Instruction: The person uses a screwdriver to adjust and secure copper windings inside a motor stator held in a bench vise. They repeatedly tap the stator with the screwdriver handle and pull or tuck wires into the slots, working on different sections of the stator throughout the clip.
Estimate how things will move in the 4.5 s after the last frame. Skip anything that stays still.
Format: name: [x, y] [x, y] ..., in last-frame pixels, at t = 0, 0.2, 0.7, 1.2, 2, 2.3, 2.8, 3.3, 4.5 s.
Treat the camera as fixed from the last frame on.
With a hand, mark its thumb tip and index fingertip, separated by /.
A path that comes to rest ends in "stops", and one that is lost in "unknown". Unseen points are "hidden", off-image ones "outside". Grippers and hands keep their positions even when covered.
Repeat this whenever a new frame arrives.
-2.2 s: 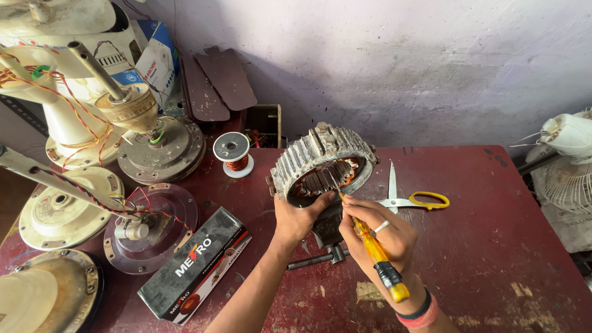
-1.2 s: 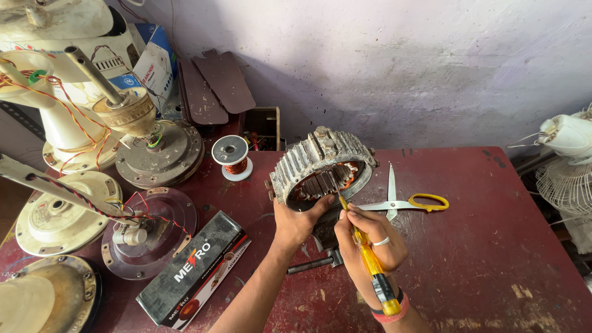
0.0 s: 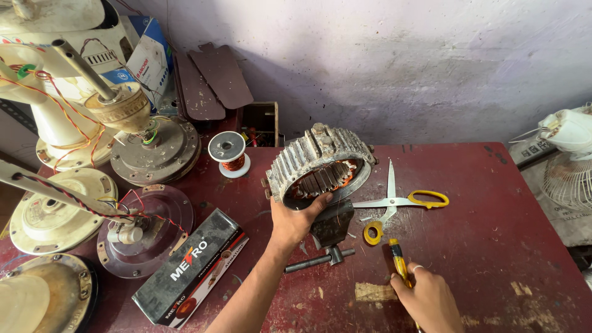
yellow tester screwdriver: [406, 280] [382, 290] stops
dark metal bench vise: [331, 227] [331, 227] [332, 207] [331, 194] [349, 248] [339, 243] [330, 236] [336, 243] [344, 294]
left hand: [332, 197]/[317, 180] [331, 197]/[316, 179] [327, 196]/[318, 182] [325, 197]/[317, 186] [331, 201]/[317, 174] [329, 198]/[317, 169] [326, 200]/[315, 173] [327, 199]/[315, 174] [329, 238]/[332, 220]
right hand: [395, 277]/[406, 279] [398, 248]/[411, 245] [333, 191]/[326, 154] [335, 186]/[340, 149] [336, 194]/[340, 161] [331, 191]/[345, 161] [330, 192]/[339, 163] [329, 194]/[346, 147] [343, 263]/[351, 247]

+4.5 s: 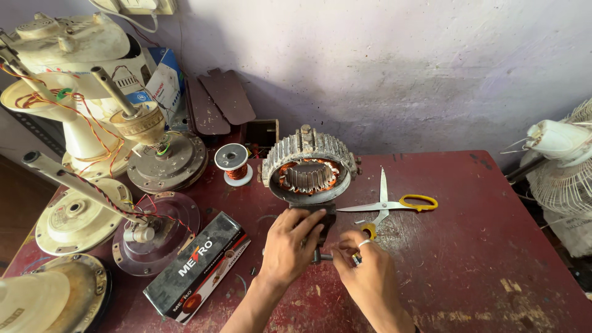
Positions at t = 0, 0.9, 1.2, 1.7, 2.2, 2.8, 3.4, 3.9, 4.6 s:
thin copper wire strand: hidden hidden [333, 209] [319, 195] hidden hidden hidden [327, 207] [309, 201]
left hand: [319, 228]/[322, 211] [319, 234]/[322, 223] [318, 212]/[316, 208] [316, 203]/[313, 199] [288, 207]/[288, 205] [279, 129]/[299, 154] [285, 133]/[305, 153] [282, 134]/[303, 149] [285, 133]/[307, 152]
right hand: [335, 253]/[342, 239] [324, 224]/[324, 215] [340, 213]/[342, 203] [328, 199]/[325, 189] [317, 190]/[315, 174] [313, 192]/[317, 168] [317, 221]/[329, 199] [327, 219]/[328, 214] [310, 209]/[309, 210]

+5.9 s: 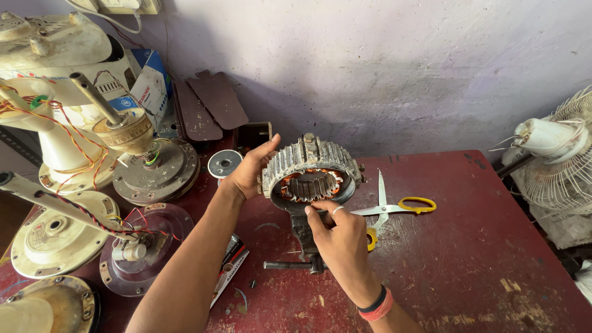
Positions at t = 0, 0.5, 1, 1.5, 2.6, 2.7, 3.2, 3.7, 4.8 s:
thin copper wire strand: [310, 203] [313, 201] [321, 198] [328, 202] [333, 214] [332, 215] [336, 223] [334, 225] [341, 243]
left hand: [277, 137]/[295, 154] [273, 139]/[293, 155] [278, 141]/[300, 156] [286, 139]/[304, 156] [279, 149]/[300, 159] [270, 147]/[294, 156] [308, 212]/[284, 161] [319, 205]/[307, 176] [322, 204]/[310, 178]
right hand: [309, 210]/[314, 206] [311, 206]/[313, 207] [318, 202]/[315, 214] [325, 206]/[321, 218] [329, 223]/[324, 235] [329, 224]/[325, 235] [337, 235]/[331, 246] [331, 237]/[326, 250] [347, 283]/[343, 300]

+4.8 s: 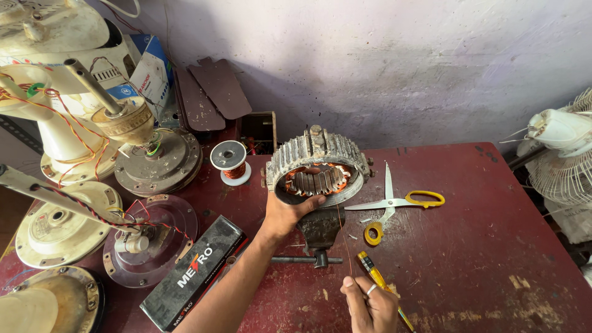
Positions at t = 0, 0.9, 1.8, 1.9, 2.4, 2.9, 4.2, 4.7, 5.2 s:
thin copper wire strand: [344, 240] [337, 212] hidden hidden hidden hidden hidden hidden [346, 230]
left hand: [326, 201]/[314, 173] [326, 202]/[315, 177] [322, 199]/[316, 183] [322, 199]/[315, 182] [322, 198]/[317, 185] [324, 201]/[317, 187] [328, 198]/[316, 177] stops
right hand: [350, 280]/[345, 297] [342, 199]/[368, 130] [330, 194]/[332, 165] [330, 194]/[330, 167] [330, 194]/[328, 173] [332, 192]/[345, 155] [333, 196]/[333, 165] [355, 198]/[358, 189] [367, 285]/[361, 288]

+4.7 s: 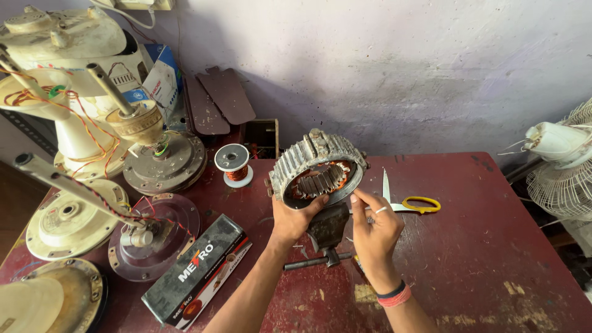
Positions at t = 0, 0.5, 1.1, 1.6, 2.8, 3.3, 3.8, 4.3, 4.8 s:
right hand: [353, 198]/[356, 190] [363, 284]/[357, 286] outside/[380, 322] [345, 190]/[359, 136] [330, 193]/[328, 172] [332, 191]/[331, 160] [331, 193]/[327, 167] [354, 196]/[363, 187] [342, 209]/[344, 211]

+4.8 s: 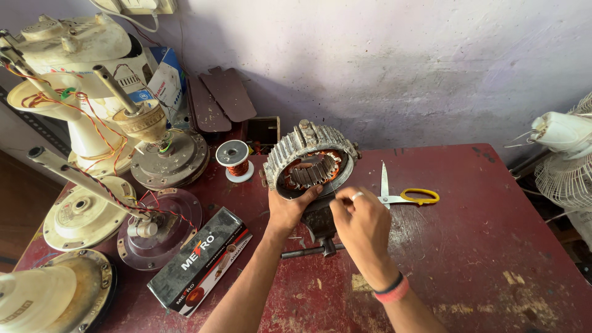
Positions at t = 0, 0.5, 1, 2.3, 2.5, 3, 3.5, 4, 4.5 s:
left hand: [323, 189]/[308, 168] [323, 188]/[309, 169] [322, 190]/[309, 168] [322, 187]/[309, 166] [322, 190]/[308, 164] [284, 214]/[272, 203] [320, 222]/[329, 187] [326, 209]/[329, 188] [326, 215]/[318, 191]
right hand: [337, 200]/[339, 202] [341, 303]/[349, 304] [319, 194]/[331, 186] [330, 246]/[334, 240] [323, 213]/[334, 201] [329, 203]/[331, 204] [341, 228]/[341, 226] [342, 246]/[344, 239] [343, 229]/[345, 232]

